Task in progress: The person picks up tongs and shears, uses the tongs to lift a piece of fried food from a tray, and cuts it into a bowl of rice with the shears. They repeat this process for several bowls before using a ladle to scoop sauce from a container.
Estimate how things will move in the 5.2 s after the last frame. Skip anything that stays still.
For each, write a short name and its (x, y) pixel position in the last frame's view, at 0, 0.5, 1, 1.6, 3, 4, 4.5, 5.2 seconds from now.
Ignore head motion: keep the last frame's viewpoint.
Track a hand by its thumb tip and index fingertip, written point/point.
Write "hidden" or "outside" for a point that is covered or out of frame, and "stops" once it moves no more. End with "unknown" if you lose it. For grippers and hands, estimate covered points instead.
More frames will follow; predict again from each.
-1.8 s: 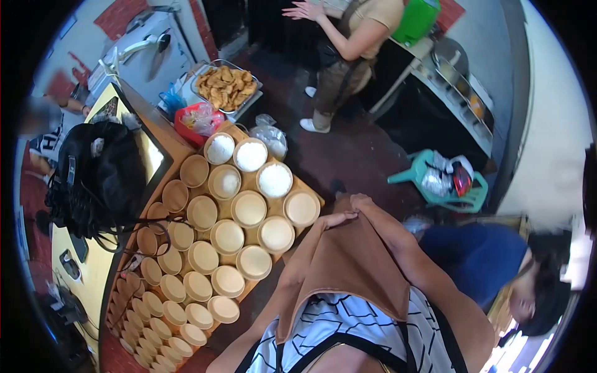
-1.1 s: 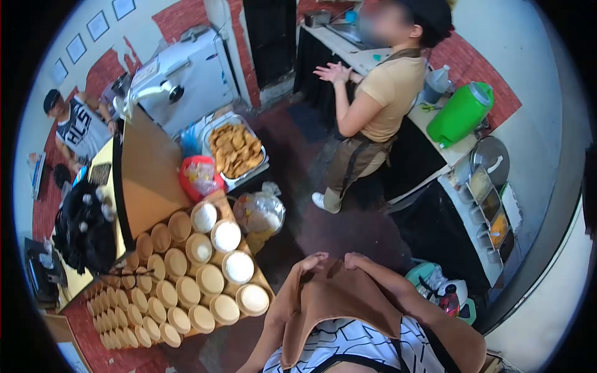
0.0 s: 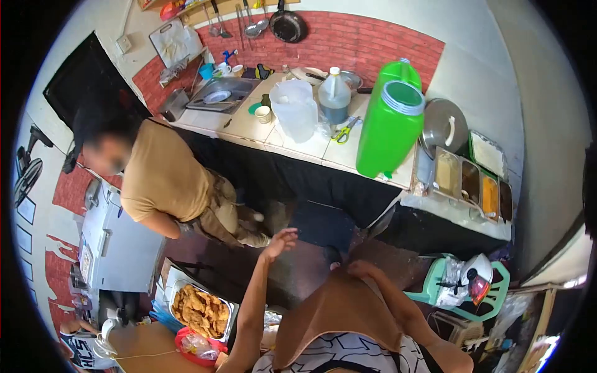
metal tongs: (240, 28) (240, 28) (240, 28) (241, 27) (204, 98) (364, 247) (445, 279) (496, 351)
left hand: (292, 238)/(296, 231) (245, 233)/(252, 235) (230, 174)/(235, 173) (225, 152)/(229, 152) (196, 75)/(210, 70) (336, 219)/(348, 230) (437, 283)/(431, 289) (494, 359)/(492, 359)
right hand: (346, 273)/(348, 270) (292, 206)/(294, 207) (211, 102)/(211, 96) (229, 16)/(242, 13) (193, 107)/(205, 100) (315, 233)/(311, 233) (414, 271)/(410, 268) (457, 359)/(453, 358)

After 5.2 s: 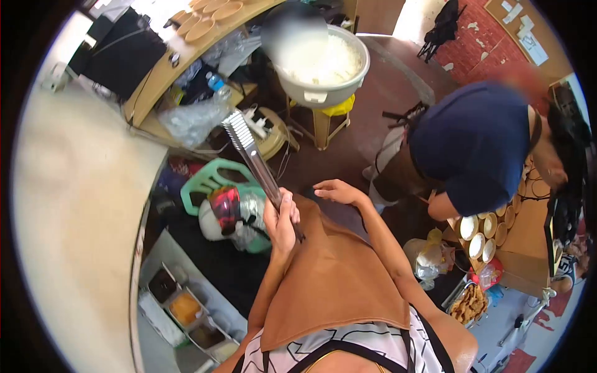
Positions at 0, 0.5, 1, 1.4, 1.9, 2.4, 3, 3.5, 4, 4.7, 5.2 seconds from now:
metal tongs: (262, 173) (277, 76) (287, 39) (295, 22) (354, 10) (361, 0) (379, 9) (429, 31) (434, 44) (367, 50) (276, 88)
blue-handled shears: hidden hidden hidden hidden hidden outside outside outside outside outside (366, 8)
left hand: (285, 195)/(289, 195) (285, 88)/(289, 91) (302, 45)/(305, 48) (312, 27)/(316, 29) (368, 14)/(369, 18) (375, 4)/(376, 8) (393, 8)/(392, 12) (433, 25)/(433, 28) (441, 41)/(440, 44) (369, 45)/(369, 49) (280, 82)/(287, 86)
right hand: (316, 195)/(314, 189) (329, 153)/(340, 145) (354, 107)/(358, 108) (370, 83)/(374, 88) (388, 60)/(388, 67) outside outside outside outside (392, 13)/(386, 16) (379, 20)/(376, 29)

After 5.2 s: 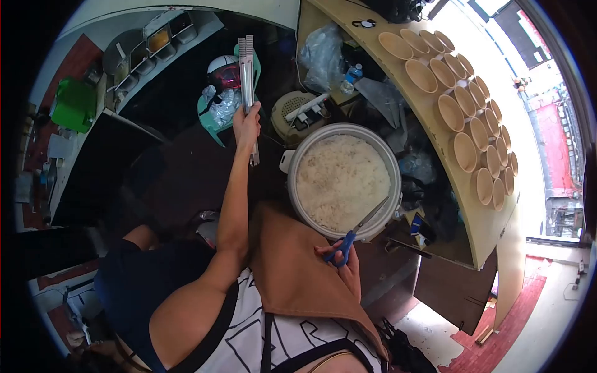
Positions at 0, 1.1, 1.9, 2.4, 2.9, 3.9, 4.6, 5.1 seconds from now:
metal tongs: (249, 98) (170, 132) (94, 177) (93, 231) (94, 256) (101, 277) (91, 277) (90, 280)
blue-handled shears: (355, 231) (213, 101) (86, 146) (74, 210) (73, 241) (75, 252) (75, 255) (73, 258)
left hand: (258, 102)/(256, 110) (174, 133)/(175, 138) (91, 171)/(92, 183) (89, 228)/(94, 231) (90, 255)/(96, 256) (97, 272)/(105, 277) (88, 277)/(92, 276) (89, 282)/(91, 280)
right hand: (342, 251)/(336, 246) (218, 122)/(223, 123) (89, 142)/(97, 148) (77, 205)/(82, 205) (74, 236)/(78, 234) (76, 247)/(78, 244) (75, 250)/(79, 248) (74, 253)/(77, 250)

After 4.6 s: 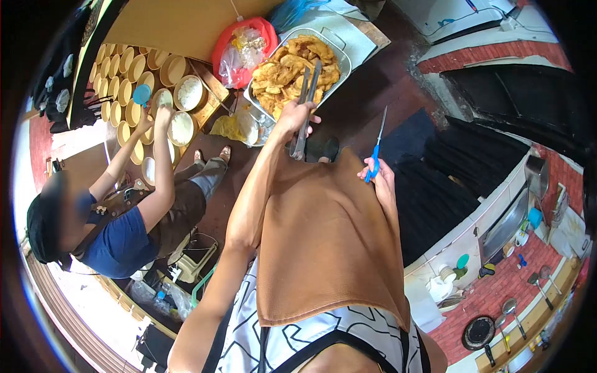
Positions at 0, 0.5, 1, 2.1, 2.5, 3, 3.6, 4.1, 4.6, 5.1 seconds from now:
metal tongs: (304, 107) (313, 95) (300, 105) (269, 122) (263, 113) (265, 102) (270, 108) (280, 113) (274, 132) (278, 135)
blue-handled shears: (378, 146) (381, 141) (395, 140) (340, 123) (317, 112) (315, 110) (322, 105) (343, 108) (354, 105) (344, 103)
piece of fried food: hidden hidden hidden hidden hidden hidden (303, 72) (302, 72) (296, 83) (296, 82)
left hand: (314, 105)/(311, 105) (320, 86)/(316, 92) (310, 100)/(309, 106) (270, 134)/(264, 121) (262, 126)/(259, 112) (258, 114)/(260, 105) (269, 118)/(262, 115) (278, 124)/(275, 124) (271, 141)/(275, 143) (276, 142)/(275, 144)
right hand: (372, 160)/(365, 161) (377, 155)/(371, 159) (391, 152)/(384, 158) (336, 135)/(336, 142) (314, 121)/(315, 130) (312, 119)/(313, 127) (318, 118)/(323, 126) (337, 122)/(334, 123) (351, 120)/(349, 121) (341, 121)/(338, 118)

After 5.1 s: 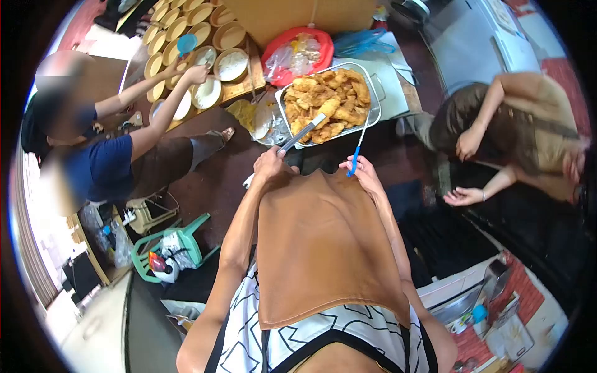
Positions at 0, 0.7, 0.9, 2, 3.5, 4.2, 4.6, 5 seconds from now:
metal tongs: (288, 145) (278, 144) (262, 137) (201, 110) (196, 103) (186, 90) (189, 80) (190, 79)
blue-handled shears: (358, 148) (353, 143) (343, 138) (236, 103) (221, 96) (238, 77) (245, 70) (243, 67)
piece of fried food: (327, 109) (321, 107) (304, 97) (215, 75) (220, 78) (221, 69) (222, 62) (225, 61)
left hand: (284, 151)/(281, 152) (270, 151)/(270, 146) (250, 148)/(254, 144) (192, 128)/(197, 127) (181, 117)/(185, 117) (173, 97)/(173, 102) (177, 85)/(176, 91) (178, 84)/(176, 90)
right hand: (348, 162)/(347, 158) (341, 156)/(342, 152) (329, 153)/(332, 149) (235, 114)/(236, 122) (231, 97)/(220, 111) (241, 83)/(243, 93) (244, 77)/(251, 84) (242, 71)/(250, 80)

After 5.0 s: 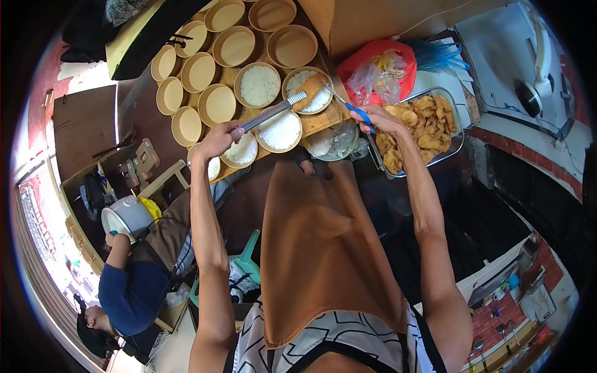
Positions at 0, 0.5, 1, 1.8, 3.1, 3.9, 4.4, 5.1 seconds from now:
metal tongs: (258, 119) (258, 119) (262, 120) (263, 120) (265, 118) (267, 116) (272, 116) (264, 121)
right hand: (351, 113)/(360, 123) (348, 109)/(358, 120) (356, 105)/(361, 120) (358, 113)/(367, 125) (353, 108)/(363, 123) (361, 99)/(363, 122) (359, 92)/(360, 117) (355, 106)/(361, 124)

